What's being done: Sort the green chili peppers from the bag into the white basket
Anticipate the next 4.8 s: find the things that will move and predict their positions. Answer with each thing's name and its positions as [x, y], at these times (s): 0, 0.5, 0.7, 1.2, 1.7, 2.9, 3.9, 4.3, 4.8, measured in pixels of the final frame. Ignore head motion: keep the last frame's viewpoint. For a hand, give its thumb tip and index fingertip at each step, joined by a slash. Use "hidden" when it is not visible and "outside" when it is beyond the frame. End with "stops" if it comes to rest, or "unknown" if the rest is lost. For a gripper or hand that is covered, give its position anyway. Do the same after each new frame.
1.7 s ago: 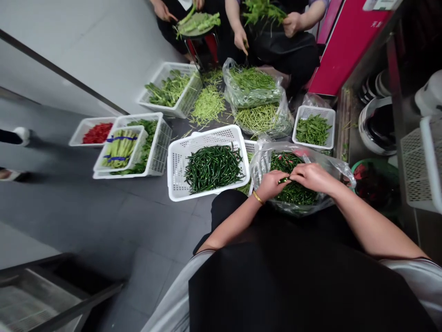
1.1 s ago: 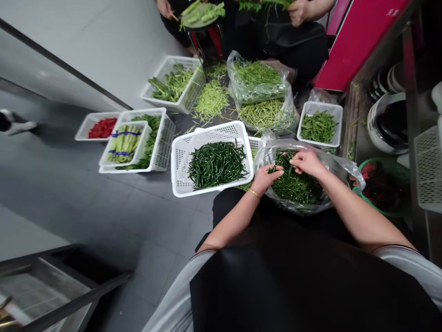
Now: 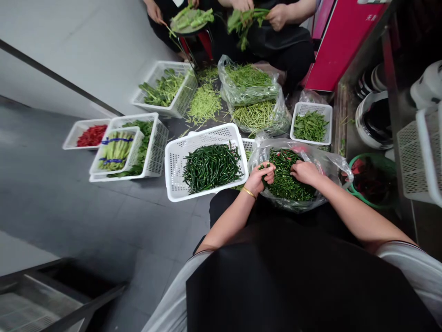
handful of green chili peppers: [265, 172] [267, 173] [274, 172] [278, 176] [267, 181] [278, 188] [279, 178] [270, 188] [276, 188]
left hand: [275, 168]/[274, 169] [280, 170]/[276, 170] [287, 176]/[283, 171] [292, 181]/[285, 177] [273, 172]/[273, 174] [295, 181]/[287, 183] [294, 182]/[289, 179] [280, 180]/[278, 179] [289, 175]/[285, 176]
right hand: [293, 172]/[294, 172] [287, 173]/[290, 174] [280, 166]/[287, 168] [282, 172]/[289, 176] [301, 186]/[302, 180] [288, 172]/[289, 177] [289, 172]/[288, 179] [298, 172]/[294, 169] [286, 186]/[281, 186]

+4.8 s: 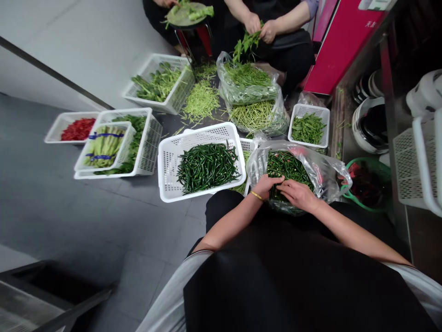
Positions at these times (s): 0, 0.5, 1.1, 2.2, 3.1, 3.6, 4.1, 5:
handful of green chili peppers: [274, 190] [272, 192] [274, 188] [275, 194] [274, 182] [274, 177] [278, 191] [277, 180]
left hand: [287, 177]/[283, 178] [285, 183]/[280, 185] [286, 177]/[281, 178] [289, 186]/[285, 184] [287, 186]/[285, 180] [286, 181]/[281, 176] [294, 198]/[286, 191] [288, 186]/[282, 179]
right hand: [284, 189]/[279, 188] [281, 175]/[286, 181] [281, 186]/[285, 193] [284, 167]/[283, 168] [286, 167]/[286, 167] [287, 172]/[289, 175] [282, 176]/[289, 178] [284, 175]/[286, 180]

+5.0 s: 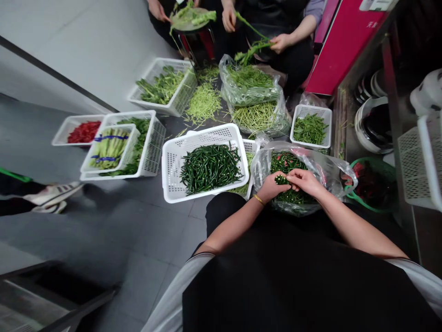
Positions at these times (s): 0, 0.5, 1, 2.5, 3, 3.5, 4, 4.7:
handful of green chili peppers: [280, 181] [279, 180] [269, 180] [274, 193] [281, 200] [229, 165] hidden hidden
left hand: [291, 187]/[285, 179] [291, 187]/[286, 182] [275, 172]/[273, 168] [284, 190]/[280, 183] [293, 203]/[289, 195] [240, 166]/[236, 158] [262, 170]/[264, 175] [300, 205]/[290, 209]
right hand: [287, 175]/[289, 181] [285, 175]/[293, 183] [286, 168]/[284, 165] [296, 174]/[296, 176] [287, 192]/[291, 201] [295, 173]/[290, 170] [291, 180]/[286, 175] [292, 187]/[292, 189]

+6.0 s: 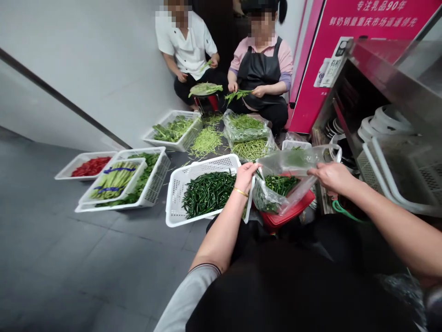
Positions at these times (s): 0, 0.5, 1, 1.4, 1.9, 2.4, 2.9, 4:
clear plastic bag of green chilies: [286, 180] [295, 189] [290, 189] [291, 191] [289, 194] stops
handful of green chili peppers: hidden hidden hidden hidden hidden [286, 186] [280, 193] [284, 198]
left hand: [258, 165]/[257, 168] [265, 185]/[259, 191] [265, 185]/[260, 191] [264, 181]/[260, 185] [280, 223]/[277, 222] [292, 187]/[288, 189] [285, 188]/[286, 189] [294, 195]/[291, 198]
right hand: [319, 175]/[311, 174] [324, 183]/[314, 182] [327, 193]/[316, 185] [294, 219]/[291, 216] [290, 188]/[288, 187] [292, 181]/[291, 183] [293, 191]/[299, 197] [287, 187]/[291, 195]

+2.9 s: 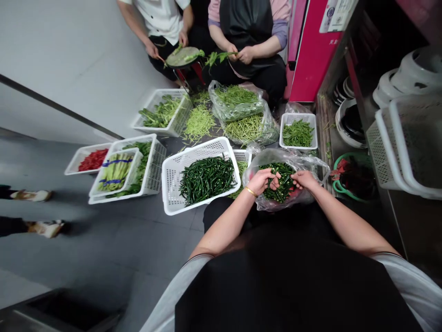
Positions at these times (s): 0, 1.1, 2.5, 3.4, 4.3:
handful of green chili peppers: [271, 181] [275, 187] [275, 190] [264, 185] [254, 161]
left hand: [276, 175]/[277, 175] [285, 183]/[283, 186] [285, 180]/[284, 184] [272, 180]/[270, 179] [269, 156]/[265, 158]
right hand: [289, 174]/[295, 181] [280, 173]/[285, 181] [282, 193]/[287, 197] [290, 182]/[292, 185] [286, 173]/[288, 176]

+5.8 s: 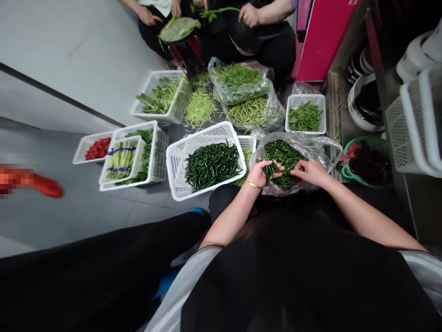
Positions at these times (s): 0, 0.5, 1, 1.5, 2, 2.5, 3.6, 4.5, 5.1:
handful of green chili peppers: [269, 171] [279, 172] [267, 178] [268, 168] [275, 178] [270, 176] [271, 162] [269, 165] [258, 166]
left hand: [274, 161]/[275, 162] [294, 173]/[287, 171] [277, 167]/[272, 171] [281, 165]/[279, 162] [285, 165]/[283, 167] [277, 166]/[275, 165] [287, 158]/[281, 158] [282, 158]/[276, 158] [264, 156]/[261, 155]
right hand: [288, 174]/[293, 177] [288, 161]/[292, 164] [293, 172]/[295, 179] [293, 157]/[299, 162] [282, 179]/[285, 188] [292, 169]/[295, 169] [280, 164]/[286, 172] [291, 163]/[291, 170] [299, 167]/[299, 164]

